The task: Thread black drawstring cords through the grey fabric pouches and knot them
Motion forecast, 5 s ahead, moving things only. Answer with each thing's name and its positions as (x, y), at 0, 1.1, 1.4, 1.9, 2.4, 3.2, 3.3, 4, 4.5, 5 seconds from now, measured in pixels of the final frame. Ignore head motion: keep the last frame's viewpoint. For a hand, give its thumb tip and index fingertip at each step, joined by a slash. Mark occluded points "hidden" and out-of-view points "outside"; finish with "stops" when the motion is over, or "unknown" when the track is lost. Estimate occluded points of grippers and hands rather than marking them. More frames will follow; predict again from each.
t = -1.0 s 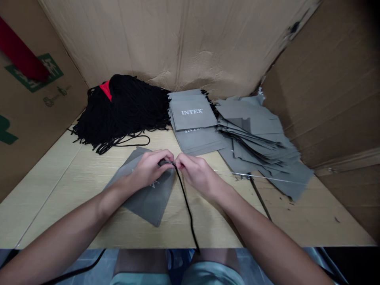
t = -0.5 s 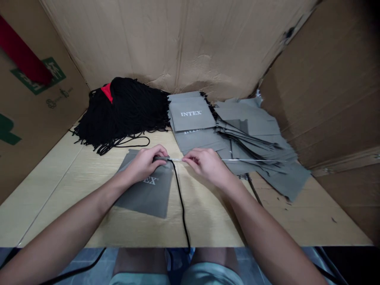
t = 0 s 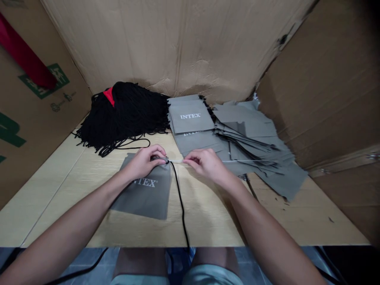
grey INTEX fabric pouch: (144, 186) (146, 187) (149, 187) (145, 184) (145, 189) (149, 193) (149, 194) (168, 171) (166, 169) (167, 172)
black drawstring cord: (179, 188) (181, 190) (181, 188) (176, 182) (177, 184) (185, 188) (186, 189) (199, 176) (199, 172) (204, 174)
long thin metal threading needle: (214, 162) (216, 164) (212, 162) (188, 156) (182, 161) (155, 161) (150, 161) (169, 144) (167, 141) (168, 144)
left hand: (166, 161)/(165, 157) (169, 165)/(171, 164) (169, 162)/(170, 159) (163, 155)/(165, 157) (166, 159)/(169, 159) (173, 165)/(176, 166) (173, 165)/(176, 164) (143, 136)/(137, 134) (141, 137)/(133, 140) (152, 141)/(136, 136)
right hand: (184, 161)/(184, 165) (177, 164)/(176, 168) (179, 162)/(180, 164) (188, 160)/(187, 158) (189, 162)/(188, 159) (180, 165)/(176, 164) (178, 165)/(175, 166) (196, 149)/(197, 152) (198, 150)/(197, 144) (199, 153)/(197, 145)

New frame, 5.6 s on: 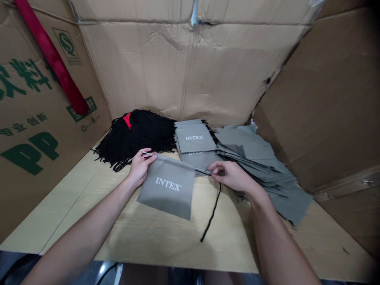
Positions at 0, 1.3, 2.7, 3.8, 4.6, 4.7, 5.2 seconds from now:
grey INTEX fabric pouch: (168, 186) (186, 196) (192, 189) (190, 186) (185, 183) (185, 182) (183, 184)
long thin metal threading needle: (177, 163) (184, 168) (184, 161) (183, 159) (176, 155) stops
left hand: (158, 156)/(151, 150) (169, 166)/(165, 163) (152, 155)/(148, 151) (151, 156)/(148, 152) (153, 154)/(150, 150) (153, 153)/(149, 151) (149, 151)/(144, 152)
right hand: (213, 177)/(208, 171) (200, 172)/(199, 172) (207, 167)/(206, 168) (207, 165)/(206, 166) (204, 164)/(204, 165) (204, 164)/(204, 165) (201, 166)/(202, 166)

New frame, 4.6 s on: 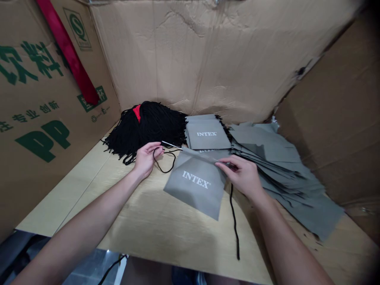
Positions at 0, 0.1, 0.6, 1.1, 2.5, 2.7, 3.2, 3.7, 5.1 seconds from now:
grey INTEX fabric pouch: (196, 181) (195, 181) (193, 183) (189, 185) (193, 184) (194, 184) (192, 186) (193, 188) (189, 184)
left hand: (163, 149)/(159, 145) (163, 148)/(158, 145) (159, 145)/(154, 146) (156, 145)/(152, 144) (164, 149)/(160, 146) (158, 149)/(162, 142) (168, 154)/(160, 145) (173, 156)/(172, 156) (163, 148)/(163, 147)
right hand: (219, 163)/(218, 164) (218, 163)/(217, 164) (215, 165)/(215, 165) (210, 166)/(210, 167) (213, 165)/(214, 166) (215, 164)/(216, 166) (212, 166)/(213, 166) (213, 166)/(214, 163) (217, 165)/(217, 166)

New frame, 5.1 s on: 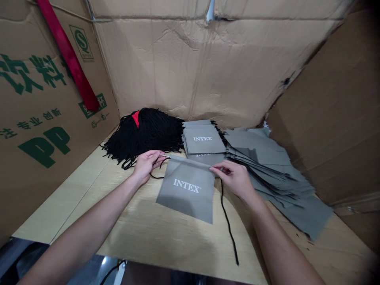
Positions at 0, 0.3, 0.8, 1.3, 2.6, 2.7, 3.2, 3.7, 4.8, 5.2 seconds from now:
left hand: (160, 152)/(161, 152) (162, 154)/(161, 155) (162, 154)/(158, 153) (162, 156)/(157, 151) (163, 157)/(152, 150) (163, 157)/(152, 150) (163, 157)/(152, 151) (164, 157)/(154, 151) (166, 157)/(165, 155) (169, 164)/(166, 162)

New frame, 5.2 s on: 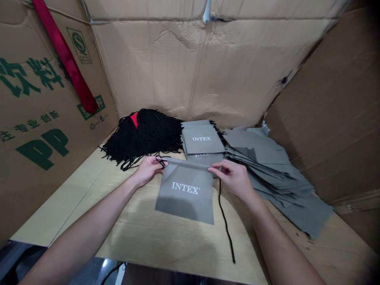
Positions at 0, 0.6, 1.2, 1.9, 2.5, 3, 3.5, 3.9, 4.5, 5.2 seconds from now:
grey INTEX fabric pouch: (185, 189) (176, 181) (163, 171) (149, 157) (157, 169) (177, 172) (174, 177) stops
black drawstring cord: (220, 191) (211, 184) (196, 174) (177, 162) (185, 171) (209, 180) (209, 185) (203, 181) (202, 183) (195, 177)
long thin metal threading needle: (187, 164) (196, 161) (207, 157) (233, 143) (218, 137) (225, 133) (220, 135) (221, 136) (206, 142) (194, 157)
left hand: (168, 164)/(165, 163) (163, 157)/(161, 156) (150, 148)/(150, 149) (131, 142)/(131, 141) (148, 148)/(146, 149) (163, 173)/(165, 178) (169, 169)/(169, 169) (192, 157)/(184, 152) (180, 157)/(176, 156) (171, 153)/(164, 152)
right hand: (210, 169)/(211, 169) (215, 166)/(217, 169) (226, 163)/(227, 166) (253, 155)/(253, 157) (236, 154)/(237, 159) (241, 154)/(240, 158) (239, 155)/(238, 159) (242, 155)/(239, 159) (231, 158)/(231, 162) (219, 164)/(224, 168)

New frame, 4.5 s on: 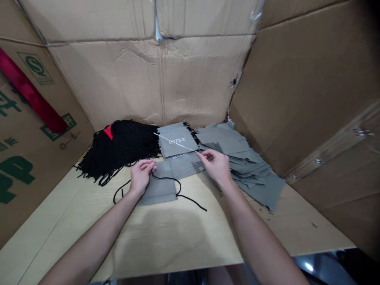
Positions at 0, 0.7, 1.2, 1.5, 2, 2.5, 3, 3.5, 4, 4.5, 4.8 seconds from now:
black drawstring cord: (178, 181) (171, 178) (170, 177) (170, 177) (170, 180) (170, 179) (169, 179) (173, 181) (175, 190) (175, 192) (175, 193)
long thin metal threading needle: (177, 143) (170, 158) (170, 160) (172, 161) (174, 159) (173, 159) (170, 159) (173, 168) (195, 183) (199, 186) (204, 185)
left hand: (155, 161)/(153, 161) (147, 159)/(142, 159) (146, 160)/(140, 159) (147, 160)/(143, 157) (144, 157)/(145, 158) (147, 160)/(144, 160) (146, 160)/(142, 163) (162, 172)/(161, 171) (169, 180)/(168, 180) (167, 183)/(153, 186) (171, 187)/(160, 188)
right hand: (199, 154)/(201, 157) (190, 161)/(196, 164) (190, 162)/(197, 165) (191, 162)/(198, 164) (193, 160)/(198, 162) (194, 160)/(195, 162) (192, 162)/(192, 164) (176, 174)/(173, 166) (169, 180)/(167, 176) (169, 181)/(164, 181) (170, 182)/(168, 183)

